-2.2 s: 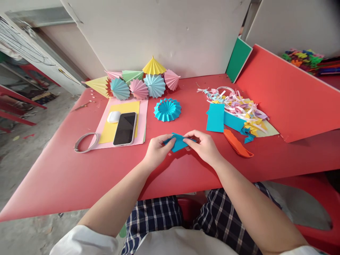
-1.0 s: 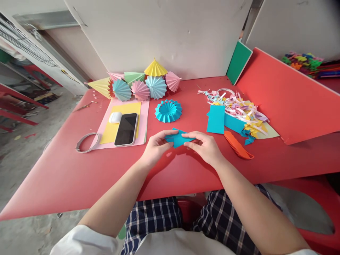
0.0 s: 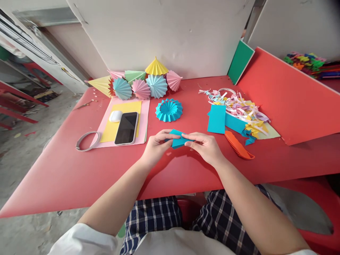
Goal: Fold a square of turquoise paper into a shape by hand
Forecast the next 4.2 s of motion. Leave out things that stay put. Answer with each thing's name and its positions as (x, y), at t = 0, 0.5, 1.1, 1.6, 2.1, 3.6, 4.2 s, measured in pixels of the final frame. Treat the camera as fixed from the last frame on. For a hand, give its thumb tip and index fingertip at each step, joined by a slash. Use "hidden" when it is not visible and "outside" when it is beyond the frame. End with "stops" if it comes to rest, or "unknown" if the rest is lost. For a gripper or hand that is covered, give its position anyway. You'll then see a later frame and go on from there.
left hand: (175, 141)/(179, 138) (174, 140)/(180, 135) (178, 142)/(181, 139) (178, 144)/(181, 139) (177, 146)/(180, 135) (182, 145)/(180, 134) (181, 144)/(180, 135)
right hand: (185, 144)/(181, 135) (186, 142)/(182, 137) (186, 142)/(182, 138) (185, 144)/(184, 142) (184, 143)/(183, 141) (187, 139)/(185, 132) (191, 134)/(189, 129)

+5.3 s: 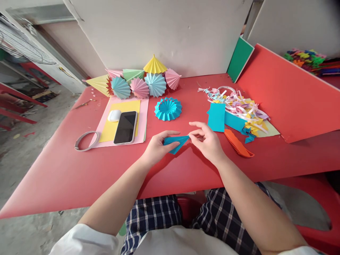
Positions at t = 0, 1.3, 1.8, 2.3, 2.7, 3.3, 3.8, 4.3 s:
folded turquoise paper square: (176, 143) (175, 144) (177, 137) (177, 136) (177, 137) (177, 136) stops
left hand: (180, 142)/(179, 134) (178, 138)/(177, 128) (178, 140)/(175, 126) (179, 142)/(180, 135) (179, 139)/(178, 136) (172, 138)/(176, 136) (177, 137)/(176, 137) (173, 136)/(173, 135)
right hand: (191, 136)/(189, 124) (181, 144)/(183, 142) (185, 138)/(187, 137) (183, 140)/(186, 138) (184, 140)/(186, 138) (187, 138)/(186, 138) (188, 136)/(189, 134) (189, 136)/(190, 132)

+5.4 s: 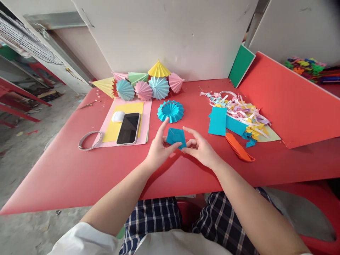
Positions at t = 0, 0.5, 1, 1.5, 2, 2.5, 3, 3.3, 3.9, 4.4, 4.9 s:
folded turquoise paper square: (176, 137) (177, 140) (182, 145) (193, 135) (196, 137) (188, 140) (187, 144) (186, 141) (190, 141) (192, 140) (192, 139)
left hand: (180, 143)/(167, 118) (178, 139)/(168, 119) (179, 141)/(172, 122) (184, 144)/(185, 141) (185, 144)/(184, 146) (181, 140)/(180, 141) (182, 143)/(181, 145) (180, 141)/(178, 143) (180, 142)/(179, 144) (177, 141)/(175, 144) (174, 137)/(175, 135)
right hand: (182, 149)/(183, 128) (183, 149)/(182, 129) (181, 150)/(182, 130) (187, 140)/(190, 131) (189, 139)/(193, 122) (191, 138)/(196, 120) (190, 142)/(192, 120) (197, 136)/(201, 115) (192, 140)/(195, 118) (196, 137)/(200, 116) (195, 137)/(200, 116)

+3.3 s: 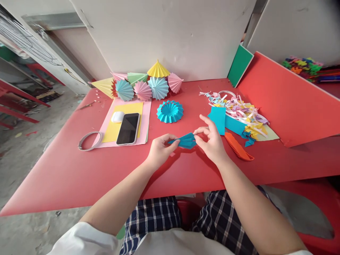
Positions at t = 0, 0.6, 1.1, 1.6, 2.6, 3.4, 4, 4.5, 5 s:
left hand: (179, 140)/(178, 142) (180, 141)/(179, 144) (177, 141)/(175, 144) (174, 136)/(174, 135) (182, 143)/(182, 147) (183, 147)/(184, 150) (177, 139)/(178, 146) (179, 144)/(188, 136) (177, 140)/(181, 137)
right hand: (197, 135)/(200, 115) (192, 139)/(194, 118) (195, 136)/(199, 116) (195, 136)/(200, 115) (196, 135)/(205, 111) (188, 144)/(185, 123) (197, 135)/(198, 116) (196, 133)/(195, 129) (196, 133)/(191, 130)

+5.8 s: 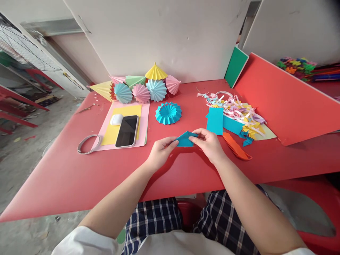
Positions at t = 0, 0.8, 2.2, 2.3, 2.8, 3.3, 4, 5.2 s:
folded turquoise paper square: (185, 140) (182, 151) (175, 154) stops
left hand: (178, 141)/(182, 141) (174, 167)/(178, 155) (169, 156)/(169, 158) (166, 157)/(167, 158) (172, 180)/(172, 160) (171, 180)/(170, 159) (165, 180)/(161, 159) (185, 193)/(174, 161)
right hand: (189, 137)/(190, 135) (183, 148)/(183, 145) (177, 155)/(177, 157) stops

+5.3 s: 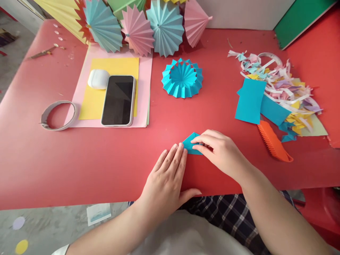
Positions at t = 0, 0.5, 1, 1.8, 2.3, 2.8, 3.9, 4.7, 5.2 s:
left hand: (200, 194)/(187, 152) (201, 191)/(187, 151) (183, 186)/(172, 153) (203, 186)/(187, 150) (208, 193)/(193, 148) (211, 197)/(196, 150) (212, 193)/(195, 149) unknown
right hand: (196, 146)/(192, 145) (196, 144)/(194, 148) (196, 144)/(194, 148) (196, 144)/(194, 148) (199, 145)/(195, 143) (204, 144)/(206, 148) (198, 145)/(194, 146) stops

